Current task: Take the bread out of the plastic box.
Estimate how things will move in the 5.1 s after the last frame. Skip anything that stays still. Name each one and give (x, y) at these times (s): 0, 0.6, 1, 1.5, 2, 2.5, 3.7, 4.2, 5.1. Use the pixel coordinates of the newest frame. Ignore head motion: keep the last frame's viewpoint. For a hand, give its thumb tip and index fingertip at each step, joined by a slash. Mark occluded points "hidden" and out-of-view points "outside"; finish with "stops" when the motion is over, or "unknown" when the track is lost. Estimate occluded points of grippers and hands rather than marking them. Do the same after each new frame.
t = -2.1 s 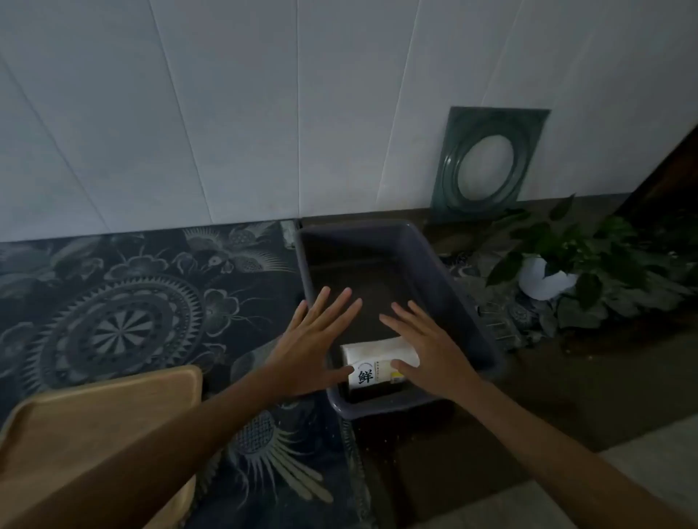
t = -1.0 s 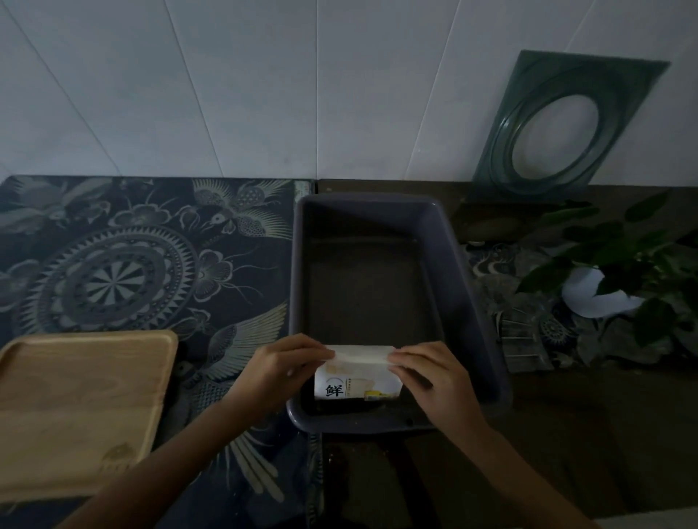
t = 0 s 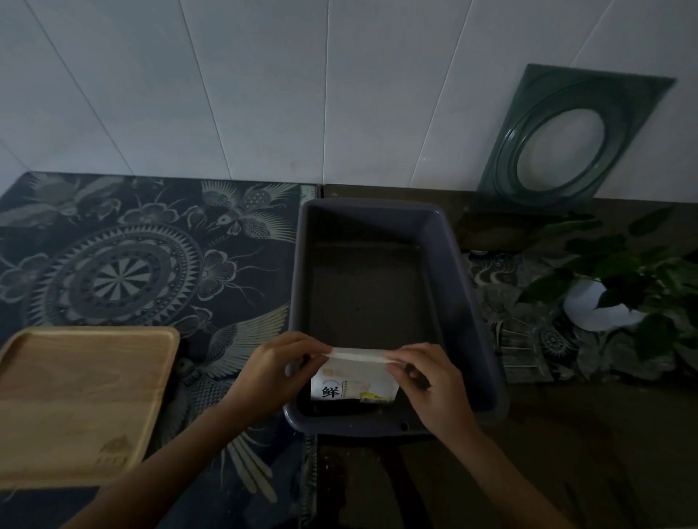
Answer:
white paper bread bag: (354, 375) (353, 375) (352, 372) (357, 361) (357, 355) (348, 362) (355, 356) stops
stack of bread slices: hidden hidden hidden (338, 374) (338, 374) (338, 374) (350, 350) (352, 354) (339, 365)
left hand: (323, 357)/(330, 350) (329, 348)/(332, 351) (326, 346)/(330, 352) (332, 326)/(338, 326) (328, 310)/(333, 307) (337, 322)/(344, 320) (325, 318)/(331, 314) (325, 324)/(333, 319) (328, 328)/(336, 321)
right hand: (393, 366)/(388, 355) (372, 366)/(369, 344) (364, 371)/(368, 357) (361, 396)/(361, 391) (362, 430)/(359, 424) (349, 361)/(329, 342) (333, 392)/(334, 338) (341, 397)/(335, 343) (351, 381)/(342, 340)

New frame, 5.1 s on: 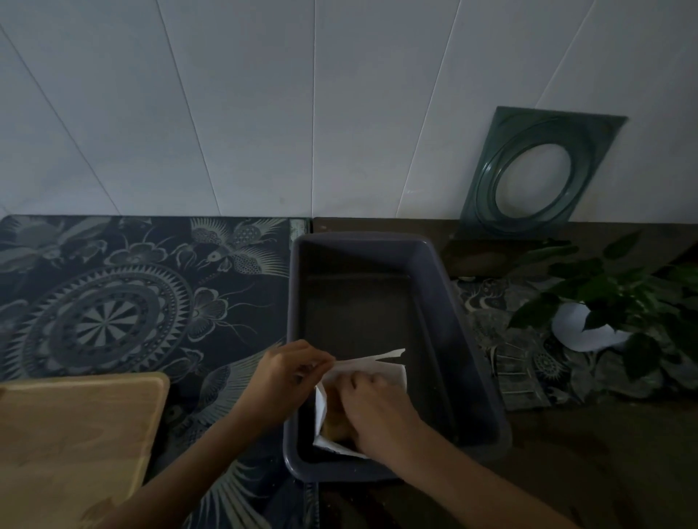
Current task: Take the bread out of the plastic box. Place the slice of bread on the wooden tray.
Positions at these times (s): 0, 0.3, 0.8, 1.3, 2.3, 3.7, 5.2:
white paper bread bag: (354, 398) (350, 407) (352, 425) (357, 410) stops
stack of bread slices: (344, 409) (350, 405) (376, 390) (406, 341) (320, 380) (48, 495) (83, 500)
left hand: (328, 368)/(336, 361) (329, 368)/(338, 361) (338, 366)/(354, 353) (371, 380)/(357, 317) (285, 379)/(288, 351) (17, 483)/(40, 466) (34, 495)/(50, 471)
right hand: (354, 422)/(341, 379) (352, 414)/(338, 368) (382, 390)/(367, 347) (422, 340)/(413, 289) (346, 354)/(344, 335) (77, 475)/(94, 466) (88, 485)/(112, 462)

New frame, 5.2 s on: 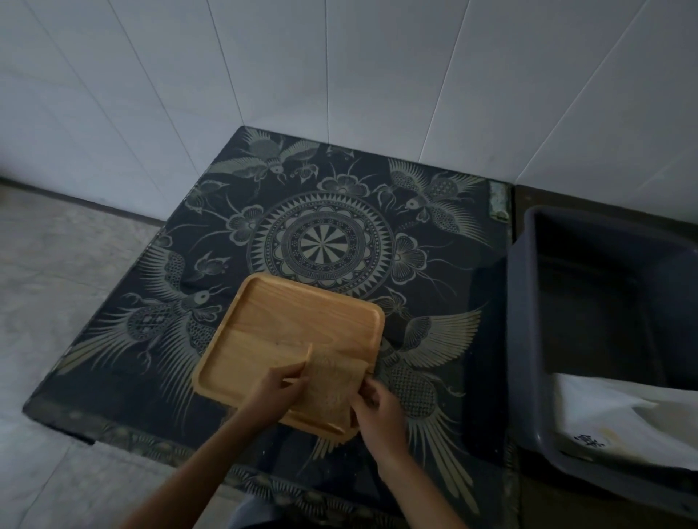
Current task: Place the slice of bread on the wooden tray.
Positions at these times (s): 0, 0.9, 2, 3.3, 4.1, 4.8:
slice of bread: (330, 386) (284, 365) (237, 363) stops
slice of bread: hidden hidden (320, 382) (320, 382) (324, 387) (304, 372)
left hand: (306, 377)/(307, 360) (262, 356)/(265, 347) (212, 357)/(219, 348) (269, 349)/(271, 339) (301, 380)/(309, 367) (285, 359)/(289, 351)
right hand: (348, 387)/(356, 373) (308, 370)/(316, 361) (260, 363)/(271, 356) (304, 356)/(307, 352) (347, 385)/(359, 381) (322, 374)/(320, 370)

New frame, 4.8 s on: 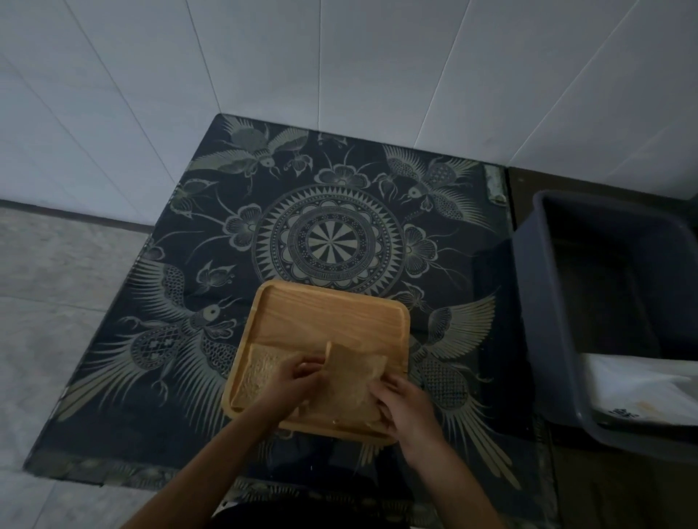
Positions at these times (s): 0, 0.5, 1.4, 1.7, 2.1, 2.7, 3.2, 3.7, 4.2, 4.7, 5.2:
slice of bread: (349, 384) (305, 338) (287, 320) stops
left hand: (326, 373)/(327, 363) (283, 332)/(284, 325) (264, 308)/(266, 303) (258, 313)/(265, 313) (257, 314)/(265, 314) (299, 337)/(297, 314) (341, 394)/(338, 383) (339, 403)/(340, 393) (338, 403)/(338, 394) (339, 402)/(339, 391) (341, 391)/(343, 382)
right hand: (368, 384)/(365, 380) (326, 337)/(330, 334) (309, 318)/(311, 315) (309, 317)/(316, 310) (309, 317)/(311, 311) (358, 340)/(371, 323) (394, 391)/(401, 385) (388, 401)/(395, 392) (386, 402)/(393, 391) (386, 400)/(393, 389) (387, 394)/(393, 384)

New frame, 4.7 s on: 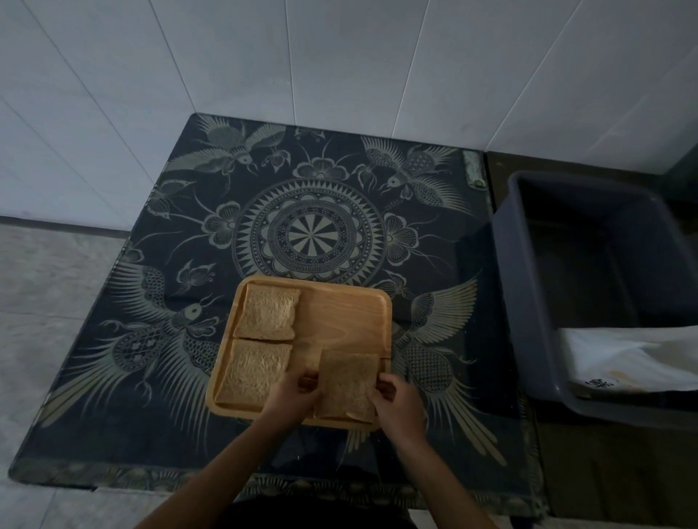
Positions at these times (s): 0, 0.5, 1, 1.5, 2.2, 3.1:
slice of bread: (349, 385) (348, 378) (356, 334) (355, 320) stops
left hand: (322, 392)/(323, 381) (324, 380)/(325, 371) (330, 336)/(330, 328) (329, 323)/(329, 315) (328, 324)/(326, 316) (323, 362)/(325, 353)
right hand: (369, 386)/(377, 375) (369, 380)/(376, 370) (383, 336)/(387, 328) (381, 322)/(383, 314) (380, 326)/(382, 316) (377, 368)/(380, 352)

